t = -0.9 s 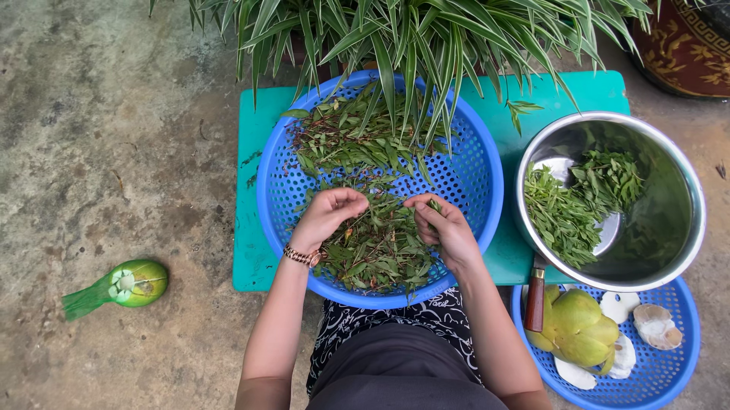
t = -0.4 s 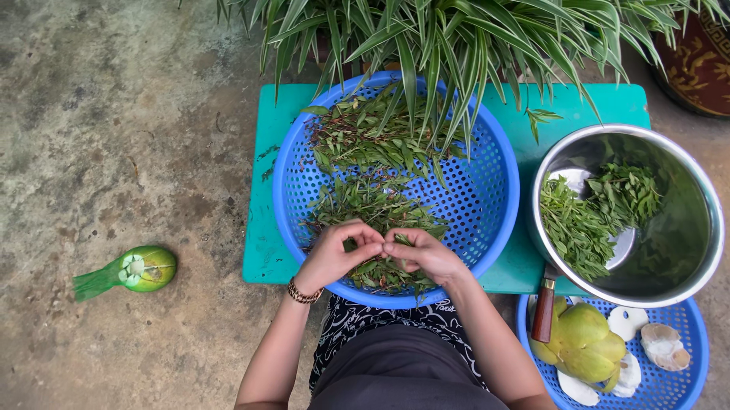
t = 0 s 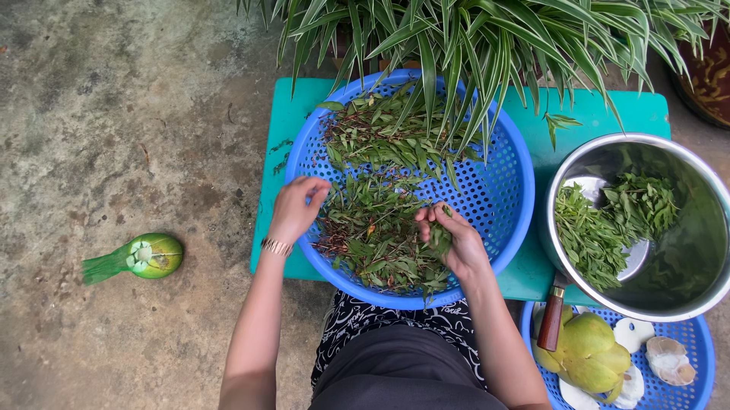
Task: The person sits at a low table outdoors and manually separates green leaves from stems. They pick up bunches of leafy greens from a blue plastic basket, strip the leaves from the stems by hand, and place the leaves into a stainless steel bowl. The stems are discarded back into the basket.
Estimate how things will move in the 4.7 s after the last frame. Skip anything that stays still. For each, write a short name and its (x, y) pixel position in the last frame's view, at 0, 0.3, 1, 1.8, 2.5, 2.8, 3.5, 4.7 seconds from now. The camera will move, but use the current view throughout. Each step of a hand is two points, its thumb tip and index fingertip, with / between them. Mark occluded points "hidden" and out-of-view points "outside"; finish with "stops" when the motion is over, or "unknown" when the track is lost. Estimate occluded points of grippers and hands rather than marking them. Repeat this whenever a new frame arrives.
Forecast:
handful of green herb leaves: (440, 231) (446, 227) (420, 236) (435, 236) (431, 242) (475, 235) (482, 237) (480, 230)
left hand: (324, 192)/(326, 187) (344, 171)/(350, 171) (372, 229)/(370, 221) (386, 238)/(381, 235) (382, 262)/(377, 262) (385, 201)/(383, 200) (406, 197)/(400, 193) (407, 230)/(401, 231)
right hand: (438, 208)/(434, 218) (438, 215)/(430, 216) (399, 231)/(393, 215) (432, 215)/(428, 216) (421, 244)/(418, 239) (470, 218)/(466, 227) (459, 232)/(463, 233) (475, 207)/(474, 215)

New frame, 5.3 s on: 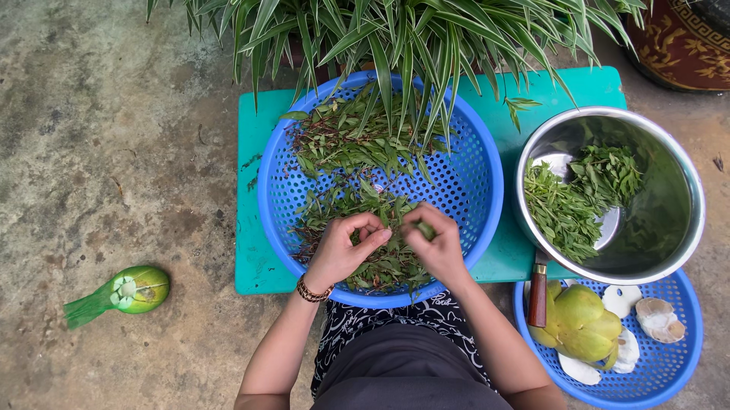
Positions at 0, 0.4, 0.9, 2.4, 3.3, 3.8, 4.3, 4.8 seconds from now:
handful of green herb leaves: (424, 230) (435, 225) (450, 224) (486, 195) (457, 214) (497, 201) (614, 144) (601, 161)
left hand: (389, 235)/(383, 236) (378, 247)/(374, 248) (376, 236)/(375, 239) (394, 234)/(392, 223) (408, 220)/(408, 215) (422, 231)/(409, 235) (441, 251)/(438, 229) (442, 252)/(439, 232)
right hand: (412, 228)/(409, 225) (421, 222)/(418, 217) (438, 210)/(430, 214) (472, 186)/(472, 192) (439, 201)/(426, 203) (487, 186)/(478, 191) (602, 147)/(619, 138) (629, 161)/(624, 152)

